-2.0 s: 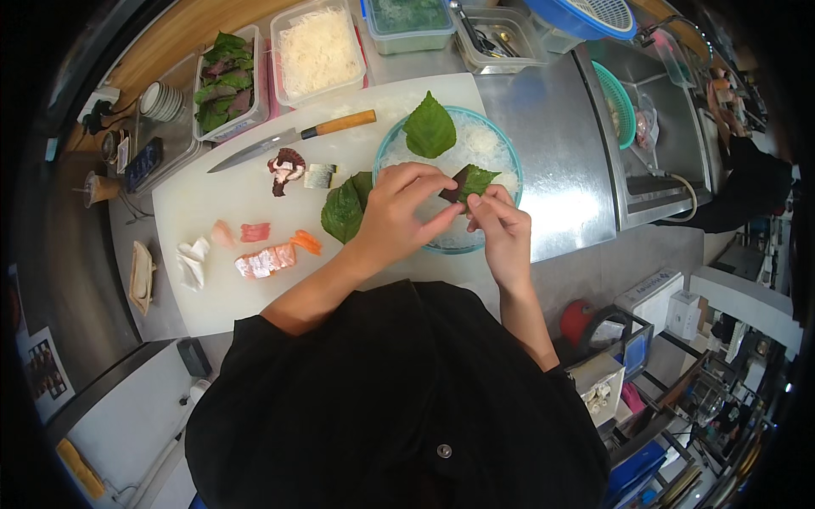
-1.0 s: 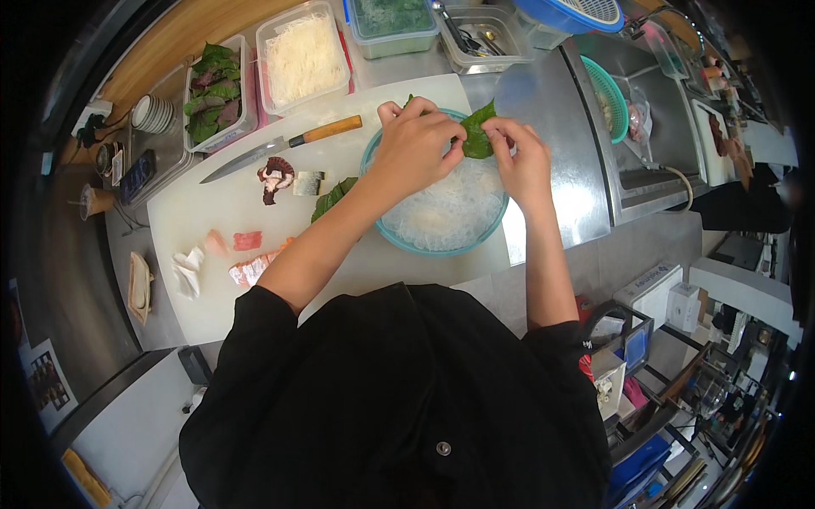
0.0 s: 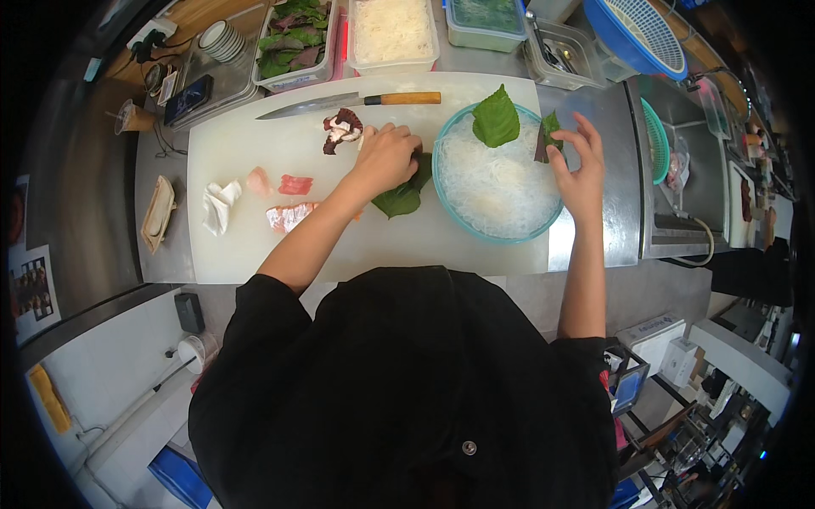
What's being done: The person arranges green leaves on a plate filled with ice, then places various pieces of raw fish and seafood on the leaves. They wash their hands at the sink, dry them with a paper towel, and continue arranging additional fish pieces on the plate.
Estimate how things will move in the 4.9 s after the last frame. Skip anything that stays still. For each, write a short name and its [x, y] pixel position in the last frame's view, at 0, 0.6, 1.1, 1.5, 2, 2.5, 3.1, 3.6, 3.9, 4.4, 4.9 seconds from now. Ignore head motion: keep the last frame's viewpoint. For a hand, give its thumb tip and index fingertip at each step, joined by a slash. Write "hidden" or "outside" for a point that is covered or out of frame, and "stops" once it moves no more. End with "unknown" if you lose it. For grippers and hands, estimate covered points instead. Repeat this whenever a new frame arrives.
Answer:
green shiso leaf: [415, 171] [528, 164] [514, 165] stops
glossy green shiso leaf: hidden hidden hidden hidden hidden [275, 18] [423, 105] [440, 167] [461, 160] stops
broad green shiso leaf: hidden hidden hidden hidden hidden hidden [422, 121] [584, 214] [559, 180] [551, 176] [557, 182]
left hand: [408, 163]/[414, 149] [493, 188]/[490, 167] [419, 116]/[423, 97] [292, 50]/[296, 40] [294, 65]/[289, 56] [267, 15]/[265, 20] [424, 158]/[426, 145] [439, 146]/[443, 142] [468, 159]/[482, 135] [453, 151]/[447, 142] [324, 123]/[321, 103]
right hand: [553, 147]/[554, 137] [513, 176]/[521, 157] [516, 176]/[534, 151] [553, 196]/[562, 189] [520, 151]/[527, 144] [513, 167]/[518, 160] [449, 153]/[452, 122] [585, 211]/[583, 203] [555, 195]/[569, 191] [544, 195]/[551, 181] [565, 205]/[567, 195]

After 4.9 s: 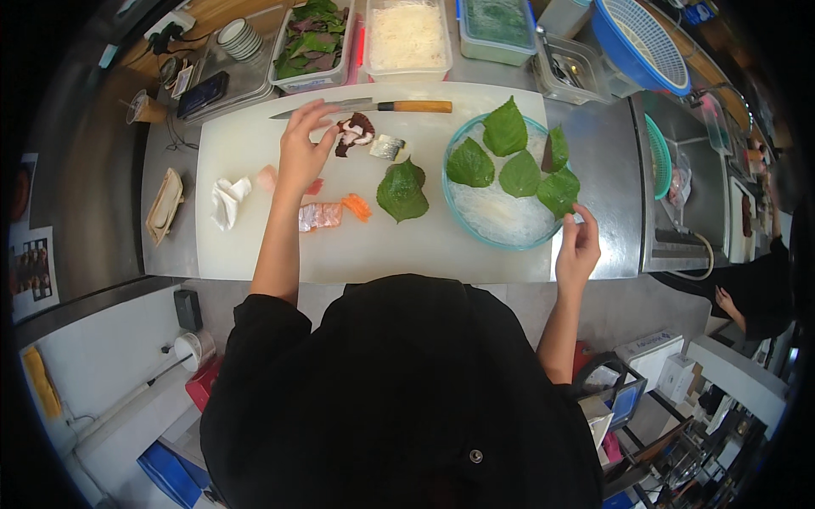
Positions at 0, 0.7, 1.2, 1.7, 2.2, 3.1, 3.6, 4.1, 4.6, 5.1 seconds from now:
silver and yellow fish slices: [386, 146] [379, 148] [393, 171] [426, 255] [422, 254] [514, 144] [500, 143] [503, 151] [497, 147] [498, 146]
left hand: [338, 126]/[337, 107] [306, 171]/[307, 151] [363, 209]/[368, 180] [418, 271]/[426, 244] [412, 270]/[429, 236] [497, 152]/[507, 141] [487, 145]/[517, 121] [501, 145]/[519, 111] [500, 151]/[521, 111] [477, 118]/[485, 80]
right hand: [569, 216]/[571, 207] [391, 169]/[385, 136] [392, 185]/[406, 148] [427, 274]/[434, 244] [420, 272]/[432, 243] [500, 155]/[538, 134] [488, 155]/[512, 139] [492, 157]/[506, 157] [564, 158]/[574, 133] [553, 156]/[563, 127]

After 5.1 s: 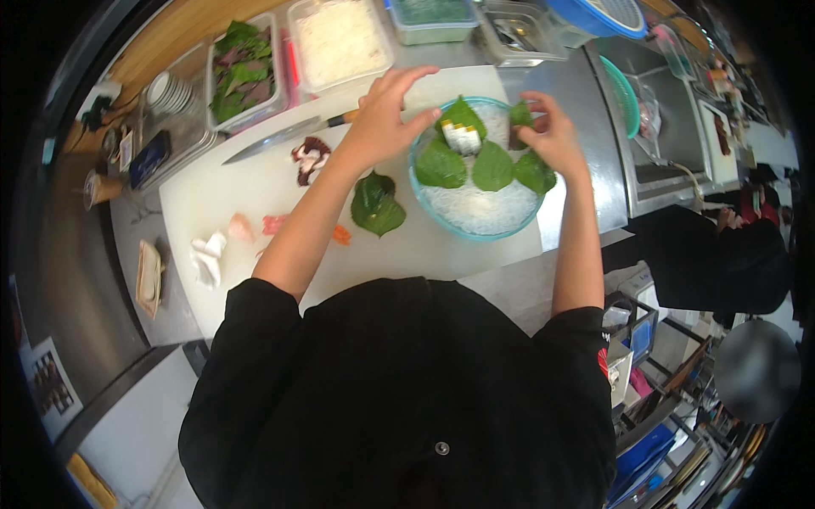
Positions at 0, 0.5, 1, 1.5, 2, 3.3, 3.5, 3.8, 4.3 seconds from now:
dark red octopus slices: [309, 158] [319, 152] [325, 146] [340, 151] [323, 157] [317, 160] [317, 161] [325, 165] [497, 120]
left hand: [434, 113]/[433, 71] [302, 174]/[299, 155] [320, 159]/[313, 146] [332, 171]/[323, 149] [302, 165]/[306, 146] [313, 172]/[306, 146] [314, 174]/[309, 153] [319, 159]/[325, 148] [491, 136]/[496, 106]
right hand: [520, 130]/[524, 96] [405, 226]/[400, 212] [342, 150]/[354, 136] [361, 139]/[362, 131] [355, 158]/[353, 147] [333, 168]/[327, 145] [335, 169]/[333, 150] [342, 180]/[346, 163] [492, 155]/[505, 125]

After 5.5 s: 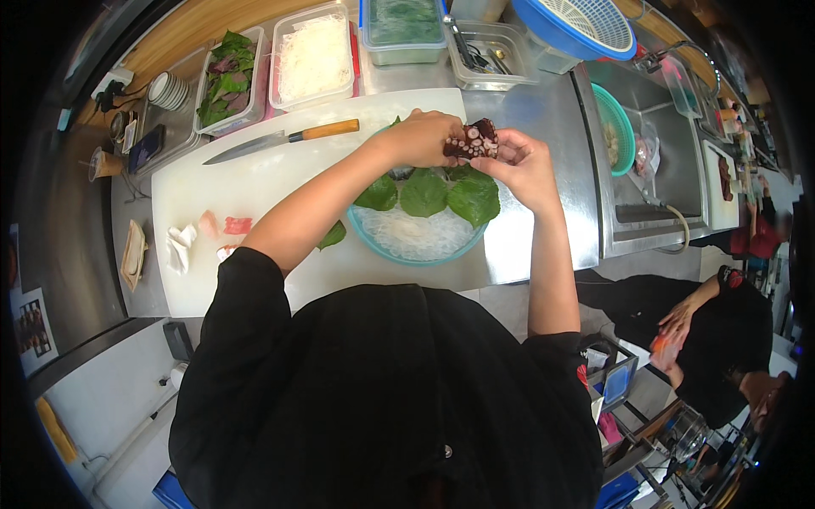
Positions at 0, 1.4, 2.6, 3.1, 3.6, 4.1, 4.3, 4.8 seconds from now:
dark red octopus slices: [472, 141] [450, 155] stops
red tuna slices: [237, 225] [237, 225] [237, 225] [241, 218] [267, 239] [363, 221] [382, 197] [380, 195]
left hand: [450, 162]/[456, 146] [365, 152]/[361, 135] [241, 225]/[239, 210] [247, 227]/[243, 204] [272, 232]/[280, 224] [358, 228]/[367, 216] [375, 202]/[378, 185] [333, 189]/[336, 168]
right hand: [473, 162]/[476, 141] [455, 176]/[466, 156] [301, 254]/[289, 235] [253, 225]/[253, 208] [272, 240]/[268, 218] [364, 231]/[380, 209] [378, 207]/[398, 195] [382, 204]/[398, 197]

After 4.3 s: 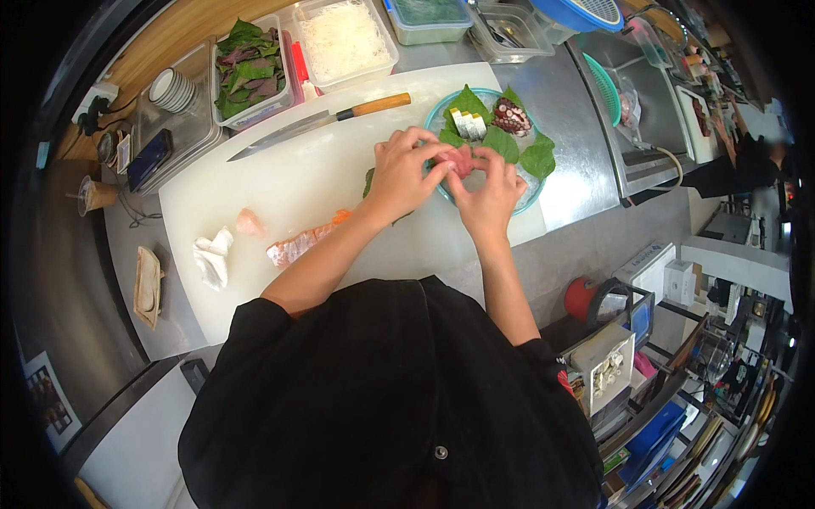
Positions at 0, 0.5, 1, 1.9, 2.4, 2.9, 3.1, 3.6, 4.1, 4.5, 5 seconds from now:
pale pink fish slices: [250, 223] [250, 223] [259, 223] [247, 228] [275, 197] [282, 194] [282, 193] [334, 178] [569, 282] [639, 338] [511, 161]
left hand: [446, 166]/[447, 150] [403, 159]/[405, 137] [256, 231]/[263, 209] [227, 269]/[219, 255] [274, 199]/[266, 182] [287, 191]/[284, 182] [286, 196]/[283, 180] [339, 181]/[336, 164] [534, 320]/[560, 252] [611, 366]/[629, 312] [495, 174]/[494, 141]
right hand: [449, 172]/[468, 157] [450, 169]/[468, 159] [302, 230]/[297, 219] [258, 235]/[258, 220] [286, 205]/[286, 184] [292, 207]/[297, 186] [292, 207]/[296, 188] [342, 190]/[353, 170] [573, 319]/[599, 243] [666, 344]/[695, 282] [507, 181]/[522, 163]

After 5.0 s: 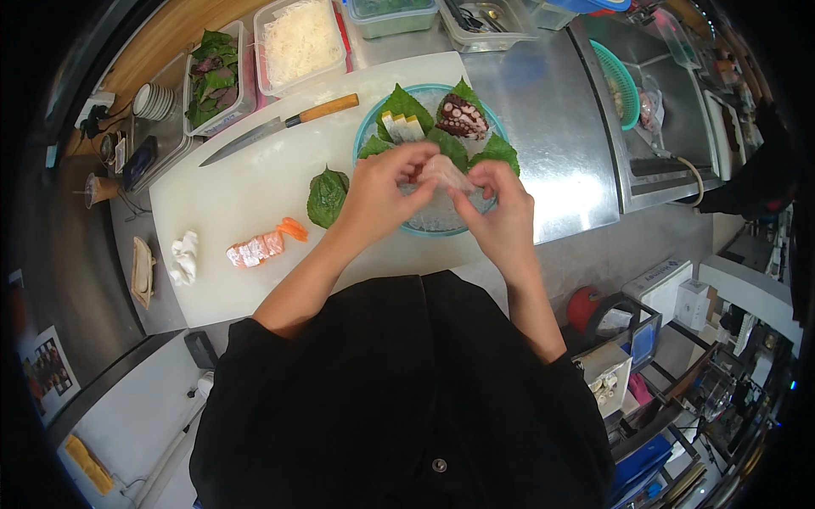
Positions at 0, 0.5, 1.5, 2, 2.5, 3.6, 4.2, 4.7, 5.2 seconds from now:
pale pink fish slices: [446, 173] [437, 161] [483, 411] [473, 507] [445, 200] [450, 242] [458, 353] [518, 460] [561, 282]
left hand: [434, 187]/[434, 148] [426, 162]/[428, 131] [425, 168]/[439, 146] [421, 170]/[426, 156] [438, 210]/[448, 160] [406, 259]/[410, 257] [429, 374]/[408, 401] [420, 489]/outside [560, 271]/[576, 230]
right hand: [454, 193]/[473, 172] [444, 179]/[456, 168] [492, 425]/[510, 372] outside/[487, 493] [464, 241]/[467, 179] [448, 274]/[454, 211] [497, 370]/[454, 268] [527, 391]/[575, 341] [538, 301]/[582, 263]

